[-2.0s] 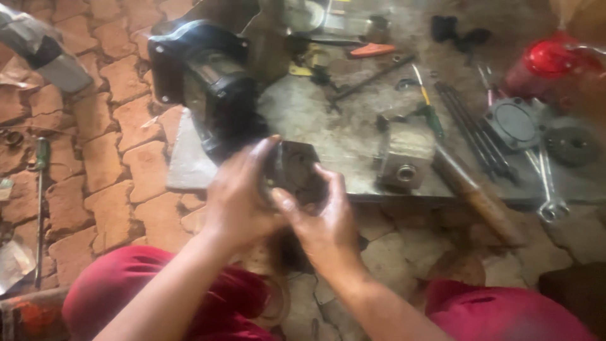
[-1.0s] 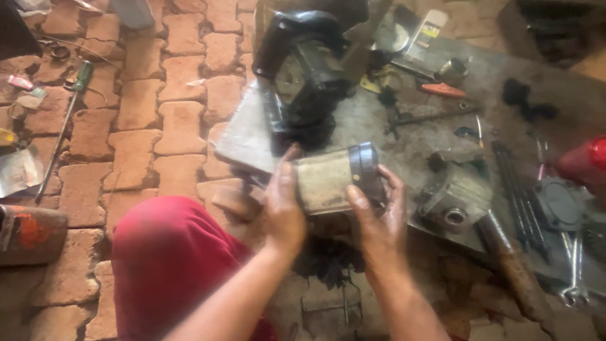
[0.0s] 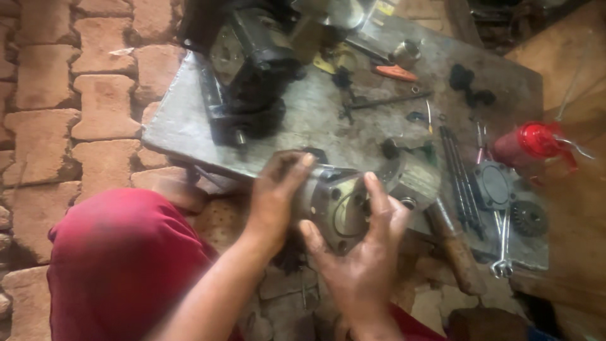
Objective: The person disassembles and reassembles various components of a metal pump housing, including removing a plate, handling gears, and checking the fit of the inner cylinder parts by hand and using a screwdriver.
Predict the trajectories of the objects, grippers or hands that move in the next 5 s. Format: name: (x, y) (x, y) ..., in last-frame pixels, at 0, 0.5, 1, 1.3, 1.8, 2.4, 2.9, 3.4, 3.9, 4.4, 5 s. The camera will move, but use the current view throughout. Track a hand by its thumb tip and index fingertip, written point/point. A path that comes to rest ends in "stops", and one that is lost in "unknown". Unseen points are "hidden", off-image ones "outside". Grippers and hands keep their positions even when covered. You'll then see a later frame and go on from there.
pump housing with oval-grooved end plate: (336, 207) (328, 196) (312, 191) (318, 194) (325, 188) (336, 185) (322, 177) (318, 179) (333, 197) (335, 191) (350, 186)
left hand: (309, 159)/(309, 157) (283, 157)/(296, 161) (265, 162)/(289, 164) (266, 164)/(286, 164) (271, 164)/(292, 164) (302, 184)/(302, 152) (282, 171)/(294, 152) (283, 173)/(302, 162) (298, 162)/(324, 170) (317, 147)/(325, 157) (347, 122)/(352, 139)
right hand: (307, 225)/(374, 175) (288, 208)/(361, 155) (266, 210)/(354, 164) (266, 208)/(351, 169) (278, 208)/(355, 162) (300, 215)/(373, 157) (403, 227)/(417, 162) (307, 232)/(355, 157) (307, 232)/(377, 176) (301, 217)/(375, 183) (305, 198)/(384, 201)

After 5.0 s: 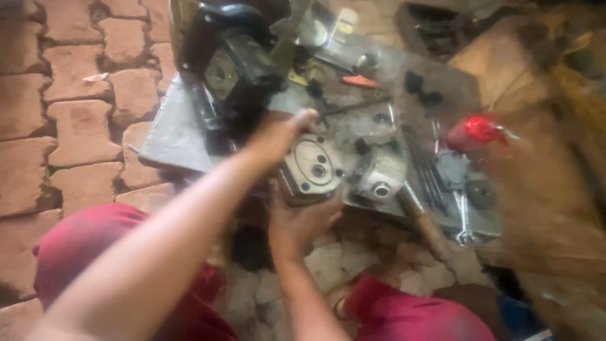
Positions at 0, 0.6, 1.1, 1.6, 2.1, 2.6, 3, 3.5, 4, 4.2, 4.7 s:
pump housing with oval-grooved end plate: (311, 170) (302, 163) (300, 162) (301, 153) (306, 154) stops
silver pump body with splined shaft: (381, 174) (381, 174) (381, 174) (381, 174) (381, 174) (381, 174) (368, 164) (374, 171) (390, 150) (375, 138) (306, 103)
left hand: (304, 115)/(310, 131) (273, 104)/(291, 127) (270, 104)/(290, 127) (269, 107)/(294, 122) (271, 102)/(298, 111) (271, 98)/(292, 101) (271, 97)/(290, 100) (286, 102)/(297, 104) (307, 126)/(315, 111) (320, 145)/(331, 112) (302, 116)/(314, 105)
right hand: (272, 184)/(340, 181) (275, 192)/(341, 171) (297, 193)/(334, 162) (302, 190)/(334, 137) (351, 171)/(389, 125) (385, 195)/(338, 158) (378, 182)/(346, 168) (390, 185)/(368, 164) (388, 175)/(401, 129) (352, 159)/(405, 115) (283, 139)/(335, 107)

